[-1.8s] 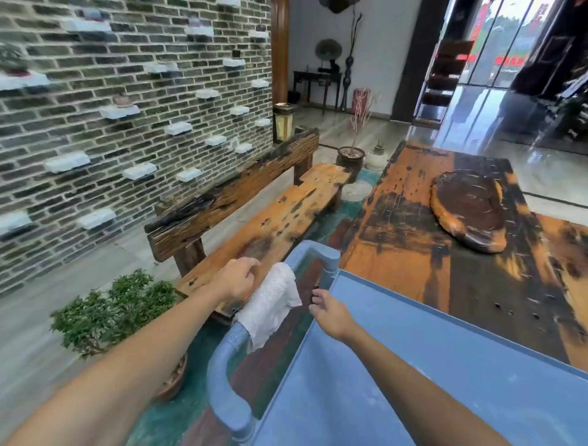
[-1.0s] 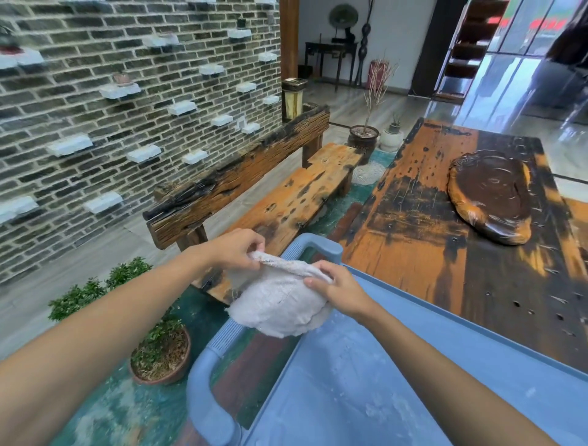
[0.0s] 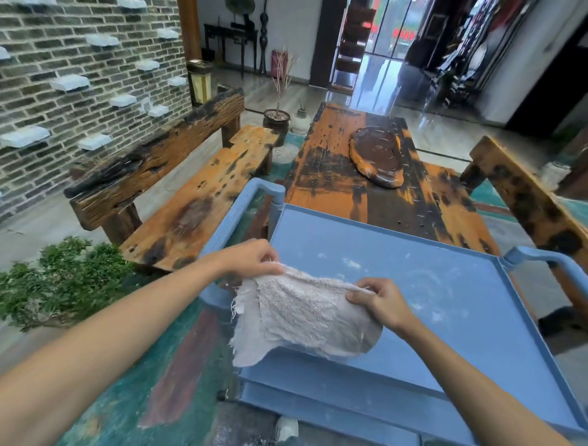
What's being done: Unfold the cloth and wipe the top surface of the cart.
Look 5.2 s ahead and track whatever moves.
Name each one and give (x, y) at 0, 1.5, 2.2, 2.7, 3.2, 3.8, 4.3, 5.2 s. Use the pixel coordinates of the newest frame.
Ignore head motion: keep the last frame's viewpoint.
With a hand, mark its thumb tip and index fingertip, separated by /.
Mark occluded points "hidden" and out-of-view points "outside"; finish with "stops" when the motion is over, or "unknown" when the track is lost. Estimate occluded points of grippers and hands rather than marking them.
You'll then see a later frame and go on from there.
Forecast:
white cloth: (303, 315) (298, 284) (310, 240) (312, 237) (333, 242) (375, 246) (436, 260) (480, 286)
left hand: (284, 271)/(269, 275) (272, 240)/(274, 242) (276, 252)/(268, 242) (302, 256)/(294, 242) (325, 253)/(323, 245) (385, 262)/(377, 246) (438, 272)/(434, 254) (481, 280)/(480, 278)
right hand: (348, 298)/(352, 300) (282, 275)/(271, 263) (291, 226)/(287, 217) (298, 224)/(295, 215) (330, 230)/(329, 221) (388, 246)/(383, 237) (449, 259)/(444, 251) (494, 297)/(498, 309)

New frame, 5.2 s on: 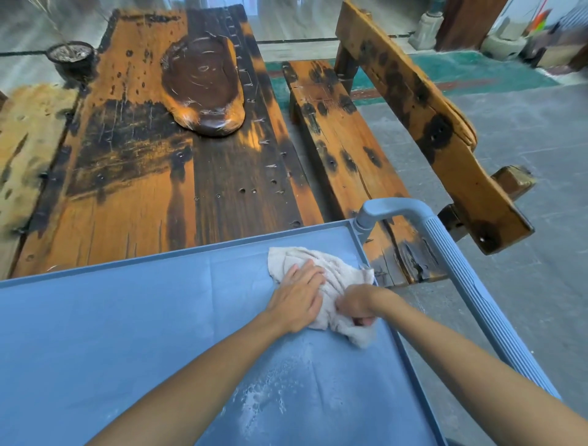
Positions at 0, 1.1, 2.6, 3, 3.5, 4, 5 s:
white cloth: (326, 290) (242, 330) outside (138, 426) (289, 335) (332, 340) (331, 413)
left hand: (320, 290)/(323, 280) (212, 340)/(222, 307) outside (101, 382)/(105, 356) (201, 371)/(194, 334) (216, 379)/(193, 335) outside
right hand: (344, 303)/(353, 317) (221, 339)/(243, 309) outside outside/(110, 417) (276, 345)/(270, 310) (350, 329)/(356, 301) (301, 387)/(323, 348)

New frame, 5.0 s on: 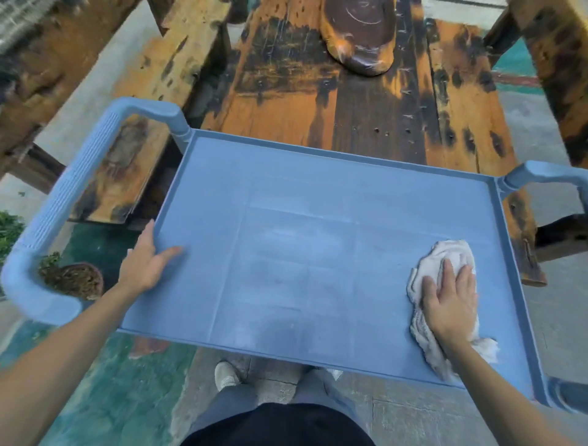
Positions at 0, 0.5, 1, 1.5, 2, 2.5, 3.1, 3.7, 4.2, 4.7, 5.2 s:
white cloth: (447, 308) (345, 279) (225, 254) (226, 276) (249, 277) (339, 303) (439, 332) (445, 327) (423, 274) (323, 247) (327, 292)
left hand: (182, 250)/(159, 227) (151, 235)/(155, 224) (142, 225)/(156, 219) (159, 231)/(160, 223) (238, 253)/(219, 244) (330, 274)/(337, 246) (427, 315)/(436, 287) (426, 319)/(438, 292) (351, 288)/(353, 268) (225, 277)/(229, 275) (260, 297)/(263, 301)
right hand: (432, 279)/(449, 264) (323, 253)/(348, 236) (165, 255)/(168, 244) (194, 328)/(211, 338) (211, 302)/(223, 268) (330, 329)/(324, 300) (468, 353)/(467, 329) (458, 309)/(485, 317) (413, 236)/(438, 221) (257, 241)/(260, 232) (289, 335)/(307, 340)

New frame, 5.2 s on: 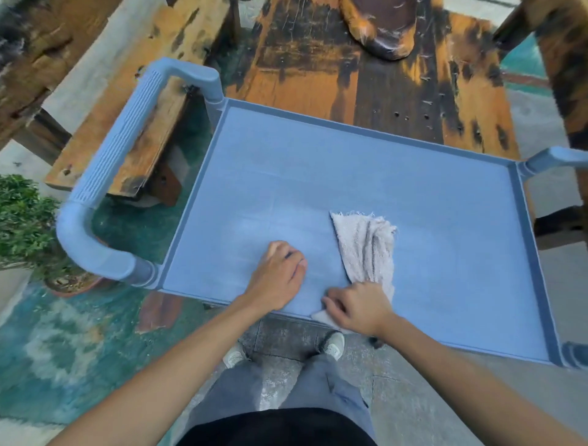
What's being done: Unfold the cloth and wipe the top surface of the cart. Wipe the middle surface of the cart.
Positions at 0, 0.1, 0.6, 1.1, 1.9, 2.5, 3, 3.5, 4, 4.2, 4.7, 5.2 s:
white cloth: (364, 259) (381, 270) (412, 291) (416, 389) (273, 319) (264, 292) (260, 299) (249, 239) (253, 200) (257, 199) (311, 211) (396, 232)
left hand: (302, 261)/(302, 266) (327, 281)/(327, 282) (427, 359)/(410, 316) (440, 394)/(427, 378) (268, 323)/(241, 304) (234, 281)/(223, 276) (229, 263)/(222, 251) (240, 268)/(216, 250) (244, 273)/(231, 251) (240, 268)/(236, 252) (244, 266)/(237, 261) (260, 257)/(253, 250)
right hand: (328, 298)/(342, 305) (353, 299)/(367, 313) (435, 307)/(441, 294) (434, 403)/(413, 371) (276, 298)/(278, 277) (266, 290)/(262, 273) (244, 307)/(230, 295) (235, 240)/(228, 231) (244, 197)/(242, 186) (258, 194)/(255, 182) (328, 216)/(330, 207) (404, 241)/(416, 237)

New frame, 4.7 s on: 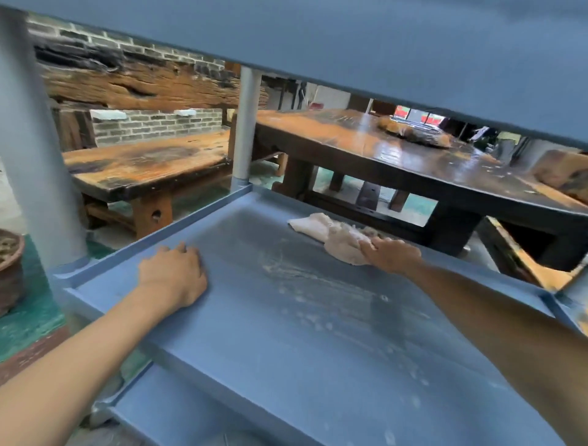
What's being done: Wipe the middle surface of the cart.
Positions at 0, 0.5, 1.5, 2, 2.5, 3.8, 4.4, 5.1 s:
white cloth: (338, 238) (494, 295) (522, 330) (391, 261) (275, 242) (336, 295) (486, 353) outside
left hand: (198, 263)/(190, 259) (235, 274)/(227, 268) (242, 275)/(238, 252) (242, 259)/(219, 241) (215, 246)/(205, 245) (279, 280)/(264, 292) (365, 302)/(348, 328) (252, 282)/(247, 295)
right hand: (365, 243)/(367, 243) (519, 306)/(538, 317) (483, 291)/(497, 289) (349, 231)/(360, 231) (244, 203)/(243, 230) (323, 265)/(318, 254) (522, 336)/(526, 326) outside

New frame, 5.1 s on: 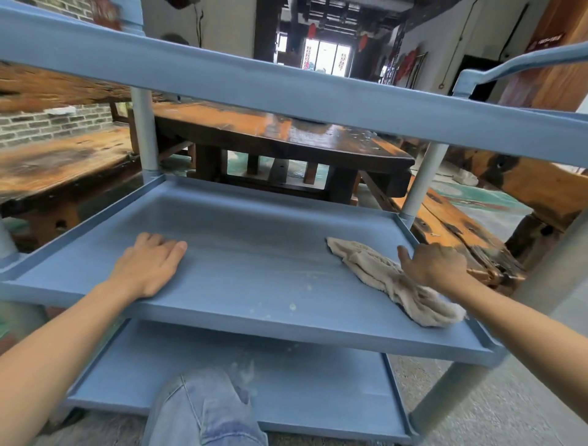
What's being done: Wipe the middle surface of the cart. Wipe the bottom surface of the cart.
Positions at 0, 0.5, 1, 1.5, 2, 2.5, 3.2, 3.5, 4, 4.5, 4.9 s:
white cloth: (395, 281) (355, 272) (221, 252) (184, 271) (315, 301) (367, 297) (238, 246) (167, 295) outside (298, 389) (279, 383)
left hand: (177, 241)/(177, 256) (116, 227)/(100, 239) (109, 230)/(94, 237) (100, 226)/(79, 234) (139, 246)/(122, 246) (124, 246)/(123, 252) (132, 245)/(126, 248) (113, 254)/(106, 231) (113, 398)/(117, 423) (165, 368)/(155, 361) (115, 358)/(90, 349)
right hand: (399, 243)/(421, 273) (331, 247)/(343, 246) (209, 211)/(221, 228) (167, 277)/(166, 298) (326, 287)/(362, 299) (369, 268)/(391, 278) (211, 256)/(220, 218) (154, 301)/(130, 267) (164, 411)/(150, 400) (311, 370)/(304, 355) (268, 398)/(259, 385)

